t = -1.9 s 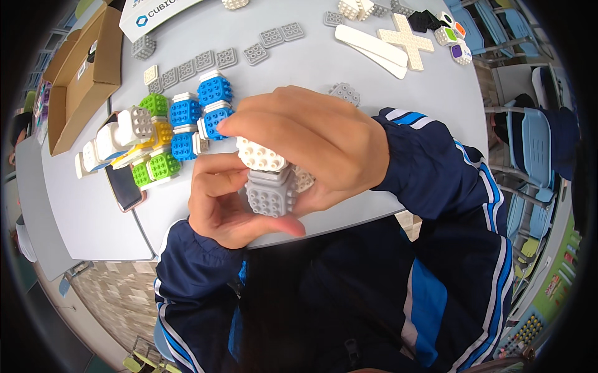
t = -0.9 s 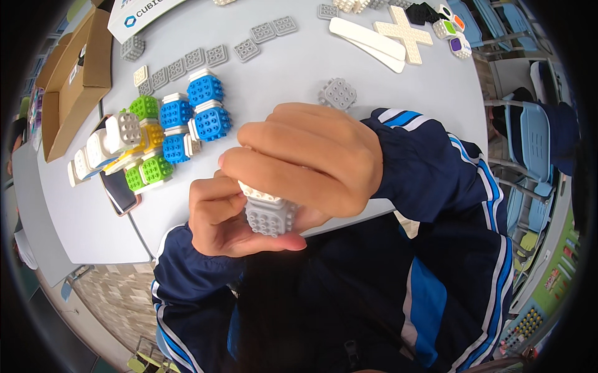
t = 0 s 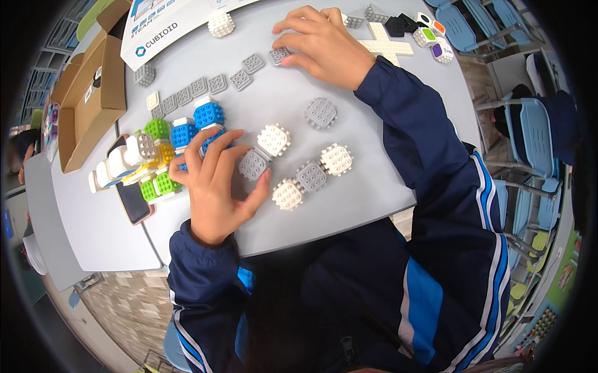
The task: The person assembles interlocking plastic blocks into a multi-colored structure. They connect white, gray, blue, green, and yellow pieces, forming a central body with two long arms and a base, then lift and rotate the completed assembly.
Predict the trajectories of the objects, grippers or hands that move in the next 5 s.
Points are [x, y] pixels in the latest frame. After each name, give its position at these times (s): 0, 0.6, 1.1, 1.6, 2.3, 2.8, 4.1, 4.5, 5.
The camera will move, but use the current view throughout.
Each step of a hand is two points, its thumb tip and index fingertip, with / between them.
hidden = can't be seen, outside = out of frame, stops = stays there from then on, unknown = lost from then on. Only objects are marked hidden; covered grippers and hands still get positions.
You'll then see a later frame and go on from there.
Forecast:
joined gray and white cube pair: [263, 153] [234, 162] [232, 175] [246, 180] [254, 181] [237, 179] [244, 165] [242, 166] [236, 169]
gray studded cube: [320, 113] [320, 113] [320, 113] hidden hidden hidden [245, 102] [242, 103] [228, 105]
gray square connector plate: [278, 56] [234, 113] [222, 125] [242, 127] [245, 135] [216, 138] [250, 124] [247, 124] [234, 125]
left hand: [260, 176]/[245, 151] [253, 177]/[208, 175] [262, 193]/[204, 191] [277, 206]/[215, 196] [276, 208]/[221, 194] [262, 200]/[215, 188] [259, 181]/[218, 176] [257, 181]/[218, 176] [250, 182]/[215, 176]
right hand: [284, 61]/[280, 49] [261, 119]/[238, 103] [260, 203]/[210, 115] [255, 202]/[232, 123] [260, 200]/[235, 131] [254, 194]/[209, 124] [262, 122]/[227, 78] [257, 131]/[228, 81] [260, 192]/[213, 70]

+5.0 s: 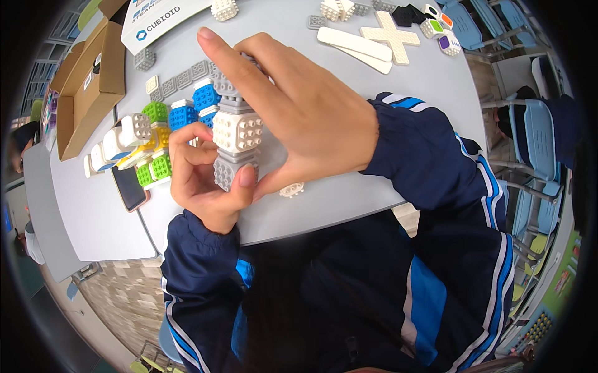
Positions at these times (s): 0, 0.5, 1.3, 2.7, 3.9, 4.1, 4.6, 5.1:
joined gray and white cube pair: [235, 153] [246, 156] [250, 174] [274, 119] stops
gray studded cube: [229, 80] [242, 87] [239, 104] [308, 91] stops
white studded cube: [292, 187] [292, 187] [292, 187] [292, 187] [292, 157] [284, 157] [295, 163] [276, 157]
gray square connector plate: [235, 105] [245, 110] [244, 131] [294, 103] hidden hidden hidden hidden
gray square connector plate: [317, 22] [317, 22] [317, 22] hidden [289, 131] [286, 129] [296, 136] [277, 126]
left hand: [249, 166]/[213, 160] [270, 170]/[225, 164] [283, 192]/[227, 182] [276, 157]/[251, 122] [299, 170]/[262, 140] [302, 172]/[262, 146] [310, 187]/[269, 157] [293, 177]/[247, 143]
right hand: [259, 177]/[214, 45] [259, 167]/[226, 73] [256, 174]/[210, 97] [322, 49]/[306, 25] [315, 143]/[299, 124] [306, 168]/[293, 127] [308, 174]/[302, 139] [319, 181]/[308, 107]

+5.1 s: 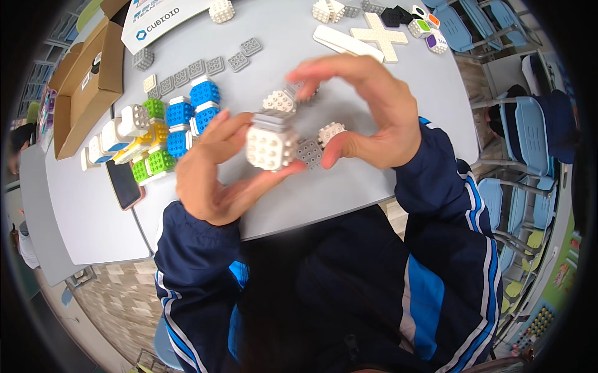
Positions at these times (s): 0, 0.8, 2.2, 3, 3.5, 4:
white studded cube: [271, 146] [279, 150] [283, 160] [279, 151] [274, 146] [297, 191]
gray studded cube: [309, 152] [306, 99] [307, 107] [304, 103] [289, 103] [291, 136]
gray square connector plate: [272, 119] [284, 124] [293, 136] [290, 127] [282, 122] [294, 167]
left hand: [288, 170]/[243, 133] [293, 179]/[256, 126] [294, 192]/[262, 129] [290, 184]/[262, 124] [294, 183]/[258, 125] [309, 227]/[256, 107]
right hand: [313, 169]/[302, 96] [307, 125]/[290, 67] [309, 134]/[299, 71] [308, 128]/[298, 69] [295, 184]/[287, 72] [313, 231]/[272, 102]

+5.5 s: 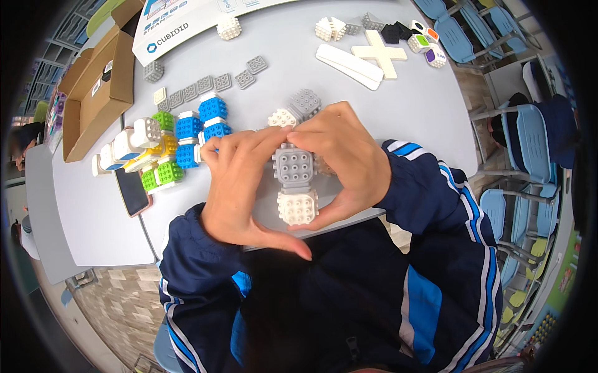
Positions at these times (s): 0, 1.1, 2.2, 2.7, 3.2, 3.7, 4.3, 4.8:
white studded cube: [297, 207] [276, 194] [249, 176] [253, 176] [260, 181] [256, 183] [257, 181] [283, 187]
gray studded cube: [294, 166] [268, 151] [261, 142] [265, 143] [271, 150] [266, 148] [267, 147] [280, 153]
gray square connector plate: [257, 64] [258, 52] [271, 125] [274, 125] [274, 135] [273, 128] [272, 129] [280, 134]
left hand: [309, 247]/[284, 136] [280, 183]/[257, 119] [271, 166]/[249, 111] [271, 166]/[254, 117] [276, 173]/[260, 119] [274, 172]/[254, 117] [273, 170]/[252, 119] [292, 179]/[265, 121]
right hand: [297, 219]/[294, 149] [272, 58]/[257, 44] [292, 170]/[269, 113] [292, 165]/[271, 113] [293, 173]/[271, 122] [287, 171]/[272, 113] [288, 191]/[270, 115] [278, 182]/[277, 126]

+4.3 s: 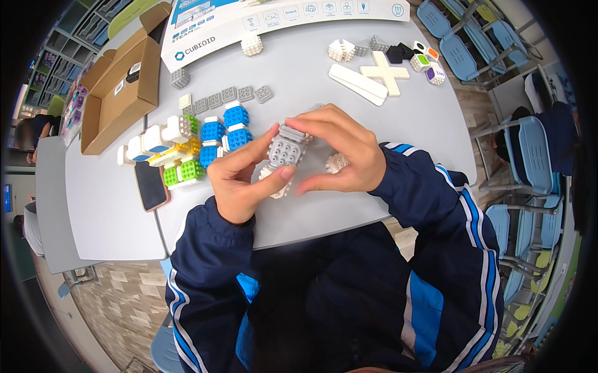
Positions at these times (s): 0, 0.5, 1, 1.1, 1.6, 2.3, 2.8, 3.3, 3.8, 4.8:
white studded cube: [275, 182] [299, 186] [297, 185] [279, 178] [258, 184] [259, 185] [265, 187] [301, 202] [308, 216] [266, 170]
gray studded cube: [285, 152] [297, 157] [288, 155] [265, 142] [271, 155] [280, 161] [282, 159] [301, 176] [308, 185] [265, 139]
white studded cube: [337, 165] [337, 165] [337, 165] [337, 165] [329, 110] [307, 134] [306, 134] [299, 141] [303, 150] [259, 102]
gray square connector plate: [292, 133] [298, 139] [284, 139] [260, 127] [282, 140] [291, 151] [292, 149] [300, 162] hidden hidden
left hand: [289, 172]/[273, 127] [306, 180]/[285, 128] [292, 172]/[262, 122] [273, 161]/[243, 115] [272, 168]/[263, 121] [287, 175]/[277, 136] [286, 174]/[276, 138] [318, 197]/[274, 131] [279, 144]/[320, 153] [249, 105]/[257, 81]
right hand: [302, 191]/[291, 122] [293, 184]/[297, 130] [303, 205]/[292, 129] [315, 200]/[304, 115] [335, 120]/[325, 95] [318, 141]/[316, 123] [311, 164]/[308, 109] [303, 203]/[298, 110] [302, 212]/[301, 130] [317, 139]/[298, 117]

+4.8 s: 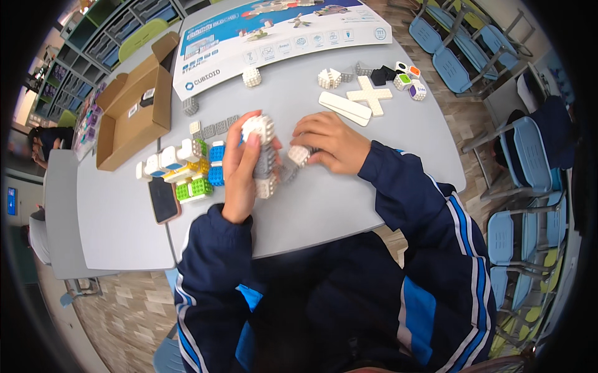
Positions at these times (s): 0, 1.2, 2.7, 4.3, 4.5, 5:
joined gray and white cube pair: [293, 165] [320, 156] [324, 169] stops
gray studded cube: hidden [323, 129] [320, 139] hidden hidden [313, 137]
white studded cube: [264, 186] hidden [282, 197] [289, 198] stops
gray studded cube: [263, 160] [282, 206] [288, 186] hidden [287, 176] [287, 176]
white studded cube: [258, 130] [285, 175] [275, 150] [275, 157] [275, 157] hidden
blue two-cube piece with white connectors: [241, 150] [241, 150] [241, 150] [296, 163] [313, 143] [336, 120]
left hand: [249, 132]/[256, 111] [299, 207]/[301, 164] [300, 219]/[290, 149] [297, 194]/[278, 150] [299, 184]/[273, 136] [316, 193]/[299, 132]
right hand: [311, 160]/[293, 142] [322, 184]/[304, 143] [332, 197]/[306, 137] [310, 169]/[299, 120] [325, 148]/[308, 111] [348, 132]/[332, 111]

